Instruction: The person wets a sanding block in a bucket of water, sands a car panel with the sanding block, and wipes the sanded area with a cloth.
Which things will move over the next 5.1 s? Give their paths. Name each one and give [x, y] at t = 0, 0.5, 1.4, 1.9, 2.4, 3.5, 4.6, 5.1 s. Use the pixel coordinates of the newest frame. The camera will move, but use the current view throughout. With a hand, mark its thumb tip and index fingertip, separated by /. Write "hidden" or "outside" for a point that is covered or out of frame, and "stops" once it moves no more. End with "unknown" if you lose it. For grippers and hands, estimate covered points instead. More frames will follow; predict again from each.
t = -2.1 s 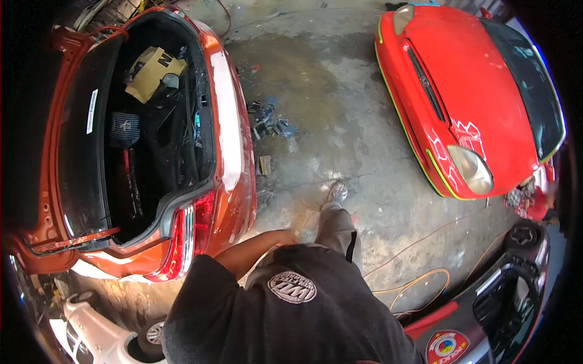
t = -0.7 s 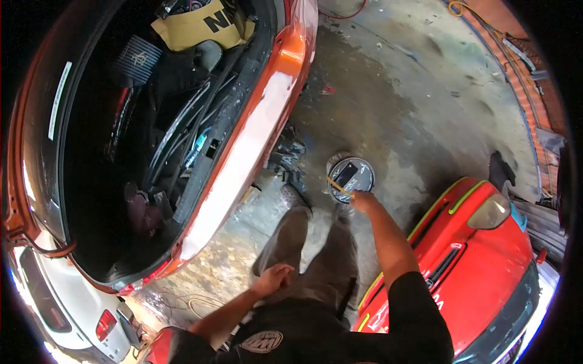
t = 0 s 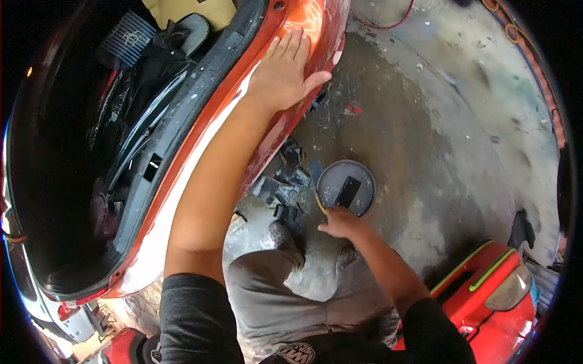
black sanding block: [347, 193] [347, 193] [347, 193] [355, 178] [385, 171] [378, 170] [361, 193] [365, 175]
small dark sandpaper piece: hidden hidden hidden hidden hidden hidden [329, 188] [305, 188]
left hand: [324, 76]/[301, 35] [291, 121]/[274, 79] [226, 223]/[188, 209] [343, 208]/[346, 200] [345, 195]/[337, 194] [362, 180]/[363, 184] [321, 187]/[325, 180] [300, 190]/[300, 185]
right hand: [321, 226]/[330, 212] [344, 166]/[347, 165] [351, 187]/[345, 177] [352, 176]/[354, 169] [385, 171]/[389, 169] [379, 170]/[384, 167] [352, 178]/[346, 177] [361, 158]/[362, 162]

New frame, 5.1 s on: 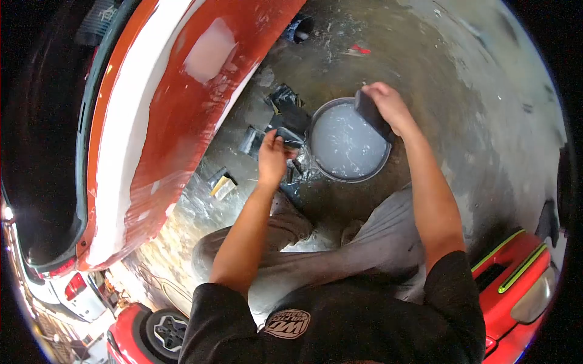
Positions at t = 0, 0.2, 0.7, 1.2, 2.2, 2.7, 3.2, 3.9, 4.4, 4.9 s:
black sanding block: [372, 114] [365, 107] [354, 103] [353, 103] [352, 104] [351, 105] [351, 104] [351, 102] [363, 90] [366, 86]
black sandpaper sheet with yellow edge: hidden hidden hidden hidden hidden hidden hidden hidden [336, 123] [300, 92]
worn folded black sandpaper: [285, 98] [285, 98] [285, 98] [288, 99] [289, 111] [289, 111] [289, 111] [289, 111] [289, 111] hidden
left hand: [283, 137]/[284, 132] [285, 148]/[274, 141] [285, 132]/[277, 127] [273, 95]/[271, 100] [297, 138]/[297, 132] [361, 139]/[360, 137] [360, 148]/[358, 147] [357, 157]/[354, 154] [355, 122]/[350, 114] [278, 99]/[280, 84]
right hand: [364, 88]/[367, 97] [369, 80]/[375, 91] [353, 90]/[367, 95] [349, 92]/[364, 99] [351, 91]/[365, 97] [356, 89]/[365, 95] [356, 88]/[366, 95] [356, 86]/[366, 92] [371, 70]/[371, 81] [356, 66]/[361, 53]

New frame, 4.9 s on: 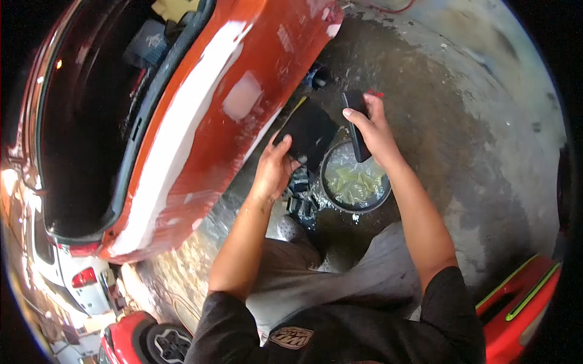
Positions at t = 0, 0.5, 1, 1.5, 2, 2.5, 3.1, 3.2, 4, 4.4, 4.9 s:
black sanding block: [356, 126] [339, 128] [352, 147] [348, 150] [338, 142] [298, 149] [293, 151] [295, 151] [323, 153] [348, 174] [209, 32]
black sandpaper sheet with yellow edge: [307, 132] [287, 125] [327, 131] [323, 135] [313, 133] [296, 148] [292, 149] [293, 151] [323, 153] [348, 174] [209, 32]
left hand: [289, 137]/[293, 125] [265, 134]/[276, 125] [304, 170]/[303, 138] [295, 172]/[287, 130] [287, 157]/[292, 146] [281, 151]/[291, 146] [284, 152]/[288, 154] [283, 151]/[289, 153] [255, 91]/[238, 78] [248, 44]/[229, 21] [190, 125]/[188, 85]
right hand: [347, 109]/[356, 98] [340, 105]/[326, 112] [349, 104]/[324, 107] [341, 105]/[318, 109] [331, 115]/[330, 112] [297, 156]/[295, 122] [294, 157]/[293, 126] [298, 145]/[296, 116] [324, 161]/[323, 151] [348, 179]/[351, 168] [206, 45]/[206, 30]

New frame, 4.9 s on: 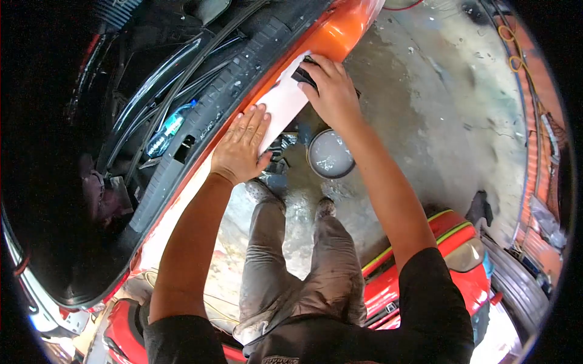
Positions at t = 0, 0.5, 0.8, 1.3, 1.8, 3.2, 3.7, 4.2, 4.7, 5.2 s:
black sanding block: [307, 73] [304, 66] [297, 75] [291, 84] [292, 82] [309, 65] [292, 85] [293, 81] [305, 66] [281, 93]
black sandpaper sheet with yellow edge: [307, 73] [304, 66] [297, 75] [291, 84] [292, 82] [309, 65] [292, 85] [293, 81] [305, 66] [281, 93]
right hand: [303, 87]/[303, 68] [301, 79]/[301, 62] [295, 83]/[292, 64] [293, 85]/[292, 69] [288, 88]/[289, 73] [295, 77]/[297, 64] [290, 86]/[291, 72] [287, 93]/[290, 79] [295, 80]/[298, 66] [282, 89]/[280, 75]

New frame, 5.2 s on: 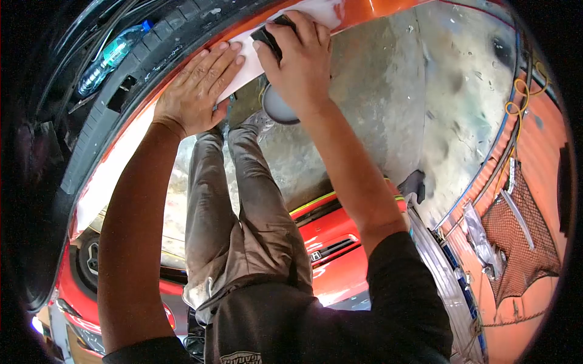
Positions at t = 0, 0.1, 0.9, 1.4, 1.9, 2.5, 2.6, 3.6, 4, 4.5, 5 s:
black sanding block: [272, 36] [303, 22] [274, 33] [289, 24] [320, 14] [300, 20] [274, 30] [323, 12] [320, 12] [309, 16] [282, 32]
black sandpaper sheet with yellow edge: [272, 36] [303, 22] [274, 33] [289, 24] [320, 14] [300, 20] [274, 30] [323, 12] [320, 12] [309, 16] [282, 32]
right hand: [276, 31]/[282, 14] [293, 22]/[301, 6] [277, 27]/[285, 10] [277, 27]/[283, 9] [300, 15]/outside [287, 17]/[295, 1] [277, 25]/[280, 8] [298, 15]/outside [297, 15]/[308, 4] [298, 13]/[311, 4] [291, 22]/[296, 8]

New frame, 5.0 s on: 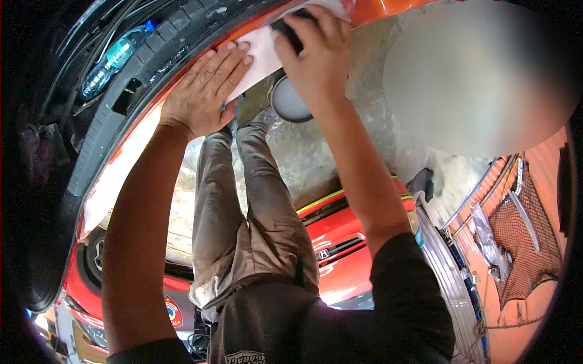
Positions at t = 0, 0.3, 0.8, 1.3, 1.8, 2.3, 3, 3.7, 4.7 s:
black sanding block: [291, 31] [286, 35] [346, 9] [291, 28] [310, 20] [333, 11] [343, 66] [349, 118] [310, 179]
black sandpaper sheet with yellow edge: [291, 31] [286, 35] [346, 9] [291, 28] [310, 20] [333, 11] [343, 66] [349, 118] [310, 179]
left hand: [230, 101]/[251, 57] [230, 99]/[251, 56] [230, 99]/[251, 55] [231, 98]/[252, 56] [229, 100]/[251, 56] [230, 100]/[252, 56] [233, 96]/[252, 55] [254, 102]/[255, 54] [331, 52]/[345, 7]
right hand: [300, 21]/[305, 6] [295, 31]/[297, 11] [318, 9]/outside [294, 19]/[301, 6] [294, 22]/[302, 7] [311, 14]/outside [331, 3]/outside [330, 103]/[347, 92] [300, 179]/[313, 165]

